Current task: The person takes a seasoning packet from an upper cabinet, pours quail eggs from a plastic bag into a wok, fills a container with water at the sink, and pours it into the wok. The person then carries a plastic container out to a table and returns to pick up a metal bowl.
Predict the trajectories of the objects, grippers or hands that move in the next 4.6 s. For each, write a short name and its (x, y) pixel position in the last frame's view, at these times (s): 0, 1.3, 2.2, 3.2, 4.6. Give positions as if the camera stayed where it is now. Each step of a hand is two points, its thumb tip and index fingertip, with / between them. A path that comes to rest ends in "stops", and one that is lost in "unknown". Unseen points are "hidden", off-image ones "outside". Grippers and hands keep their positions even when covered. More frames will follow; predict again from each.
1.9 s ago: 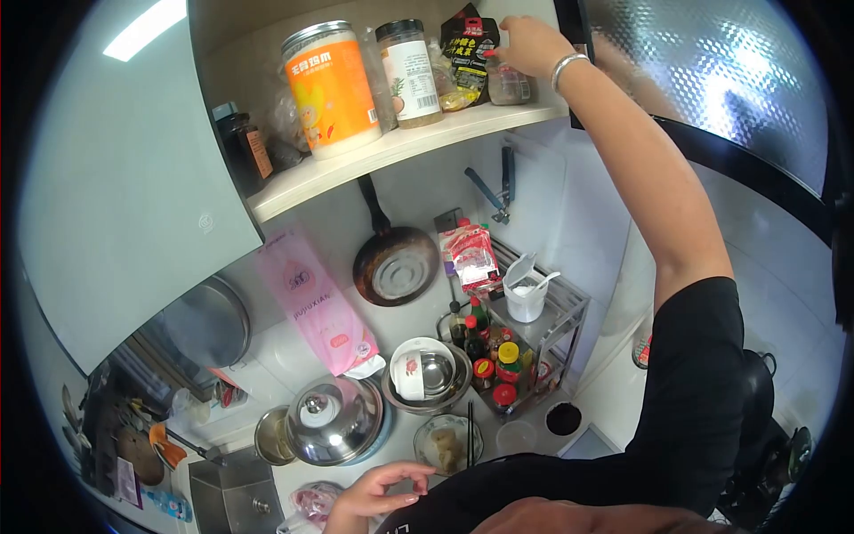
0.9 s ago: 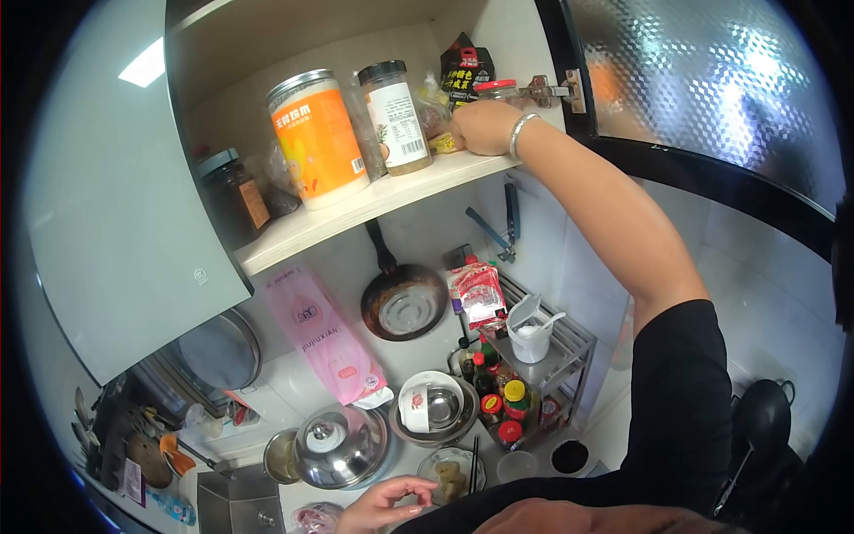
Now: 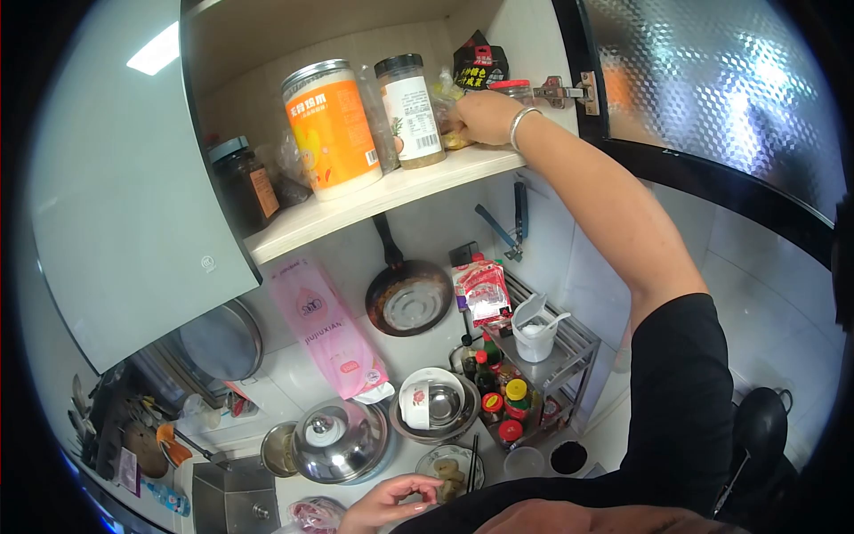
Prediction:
black seasoning packet with yellow text: (480, 69) (480, 69) (475, 95) (470, 82) (469, 49)
left hand: (426, 509)/(439, 484) (427, 505)/(437, 481) (424, 500)/(434, 481) (416, 496)/(427, 475) (411, 497)/(422, 477)
right hand: (468, 129)/(465, 129) (441, 116)/(438, 104) (458, 68)/(449, 66) (494, 56)/(498, 52) outside

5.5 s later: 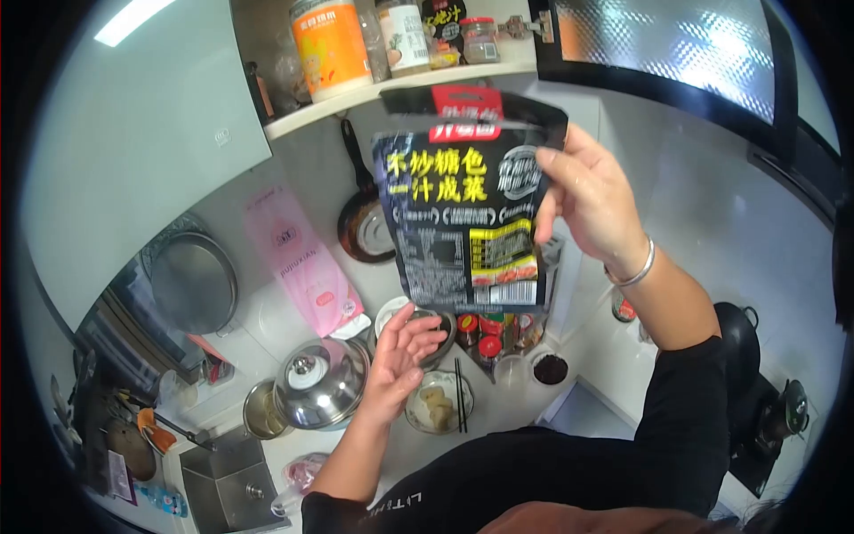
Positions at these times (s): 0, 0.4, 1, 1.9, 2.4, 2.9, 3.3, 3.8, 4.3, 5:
black-framed cabinet door: (667, 40) (667, 40) (649, 46) hidden hidden hidden hidden hidden hidden hidden
black seasoning packet with yellow text: (467, 203) (461, 322) (431, 359) (327, 494) (277, 533) outside (273, 532) outside outside outside
left hand: (424, 369)/(413, 307) (448, 388)/(442, 363) (428, 418)/(421, 400) outside/(328, 523) outside outside outside unknown
right hand: (543, 146)/(536, 153) (586, 234)/(569, 203) (731, 147)/(734, 134) (393, 501)/(376, 461) outside outside outside outside outside outside

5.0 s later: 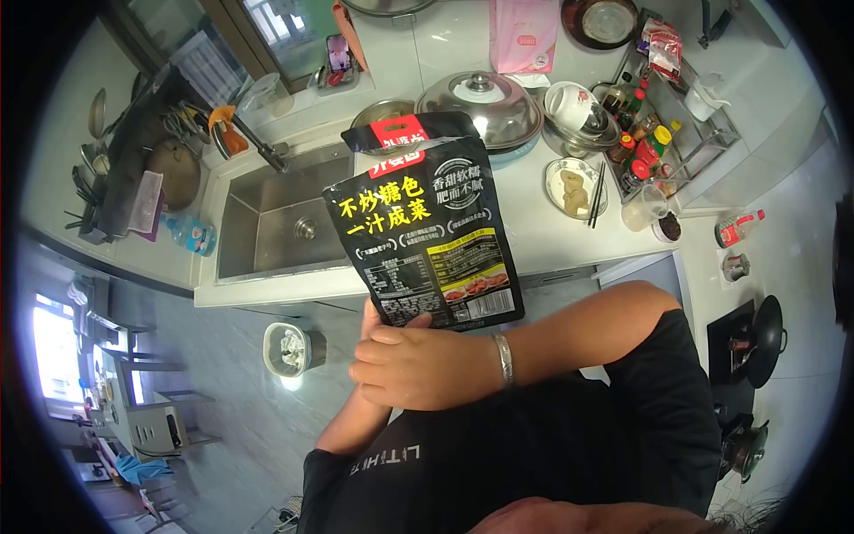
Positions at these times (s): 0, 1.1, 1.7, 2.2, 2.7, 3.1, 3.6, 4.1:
black seasoning packet with yellow text: (427, 227) (429, 231) (435, 229) (436, 231) (434, 235) (441, 237) stops
right hand: (388, 395)/(385, 382) (385, 384)/(384, 376) (390, 380)/(388, 371) stops

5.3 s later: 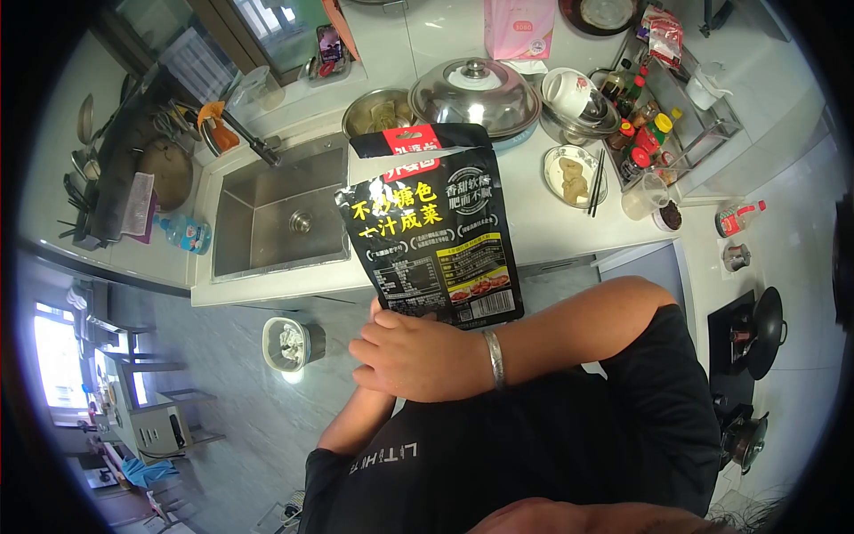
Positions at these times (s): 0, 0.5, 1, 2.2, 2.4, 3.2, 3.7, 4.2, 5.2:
black seasoning packet with yellow text: (432, 228) (435, 229) (437, 229) (413, 230) (409, 232) (426, 234) (424, 231) (420, 230) (415, 229)
left hand: (432, 311)/(408, 272) (432, 311)/(408, 272) (433, 309)/(409, 273) (418, 317)/(394, 286) (417, 318)/(391, 285) (425, 320)/(405, 286) (422, 319)/(407, 286) (418, 319)/(409, 285) (413, 315)/(404, 284)
right hand: (387, 379)/(385, 370) (388, 377)/(385, 373) (388, 372)/(384, 366) (437, 407)/(437, 395) (487, 351)/(493, 337) (488, 298)/(470, 279) (483, 296)/(466, 278) (479, 299)/(462, 277) (472, 301)/(456, 280)

